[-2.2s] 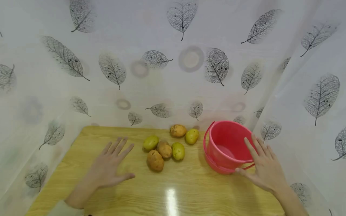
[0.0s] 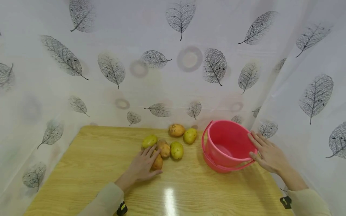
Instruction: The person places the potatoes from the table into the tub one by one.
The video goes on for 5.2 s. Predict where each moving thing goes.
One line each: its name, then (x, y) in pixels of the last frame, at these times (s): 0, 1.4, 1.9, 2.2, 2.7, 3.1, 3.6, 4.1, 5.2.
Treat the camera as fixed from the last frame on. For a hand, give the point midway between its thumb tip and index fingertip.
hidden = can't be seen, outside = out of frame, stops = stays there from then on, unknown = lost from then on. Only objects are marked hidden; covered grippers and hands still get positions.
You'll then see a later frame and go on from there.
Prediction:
large brown potato: (156, 162) (159, 161) (168, 154) (178, 153) (191, 146) (200, 138) (210, 131) (219, 135) (226, 139)
left hand: (161, 160) (163, 160) (172, 155) (182, 154) (196, 146) (205, 137) (216, 131) (224, 134) (231, 138)

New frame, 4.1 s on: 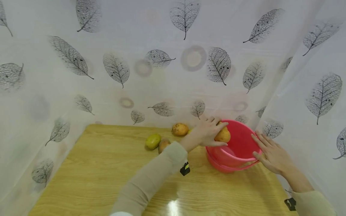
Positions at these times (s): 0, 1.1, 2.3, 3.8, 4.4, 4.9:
large brown potato: (222, 135) (230, 139) (226, 150) stops
left hand: (228, 134) (235, 137) (230, 147) (179, 142) (162, 142) (159, 143)

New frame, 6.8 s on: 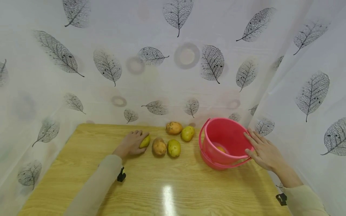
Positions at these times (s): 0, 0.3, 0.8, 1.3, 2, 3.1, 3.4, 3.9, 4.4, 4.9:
oblong yellow-green potato: (144, 142) (142, 142) (140, 143) (140, 142) (148, 141) (173, 138) (181, 138) (192, 137) (204, 137) (211, 135)
left hand: (147, 141) (145, 142) (142, 142) (142, 141) (151, 139) (176, 137) (185, 137) (197, 137) (208, 136) (214, 135)

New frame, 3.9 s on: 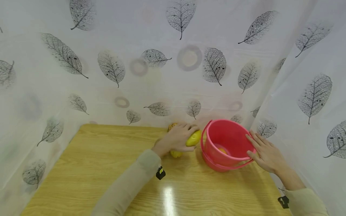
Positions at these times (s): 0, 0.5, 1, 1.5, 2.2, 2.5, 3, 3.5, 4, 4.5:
oblong yellow-green potato: (194, 138) (206, 138) (212, 137) (220, 135) (227, 139) (226, 139) (225, 139) (225, 150) stops
left hand: (199, 138) (210, 138) (216, 136) (223, 135) (231, 138) (229, 139) (229, 138) (229, 139) (226, 142) (219, 144)

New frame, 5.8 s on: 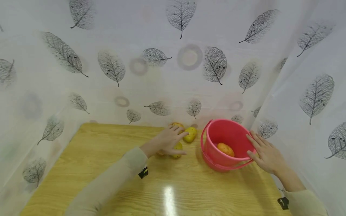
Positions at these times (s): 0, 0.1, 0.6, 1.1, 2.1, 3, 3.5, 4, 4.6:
light tan potato: (161, 148) (161, 148) (161, 148) (161, 148) (163, 148) (161, 148) (163, 148) (167, 147) (178, 147)
left hand: (188, 143) (185, 143) (175, 147) (168, 148) (166, 147) (165, 147) (166, 146) (170, 145) (181, 145)

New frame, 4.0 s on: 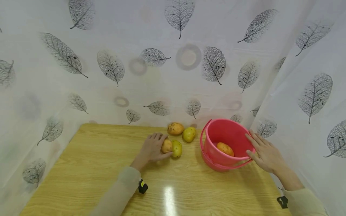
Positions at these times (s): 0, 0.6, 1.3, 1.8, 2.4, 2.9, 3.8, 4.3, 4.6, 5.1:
light tan potato: (167, 146) (177, 146) (194, 144) (205, 141) (217, 140) (224, 143) (225, 141) (224, 144) hidden hidden
left hand: (170, 145) (181, 145) (199, 141) (210, 139) (222, 139) (229, 143) (231, 141) (230, 142) stops

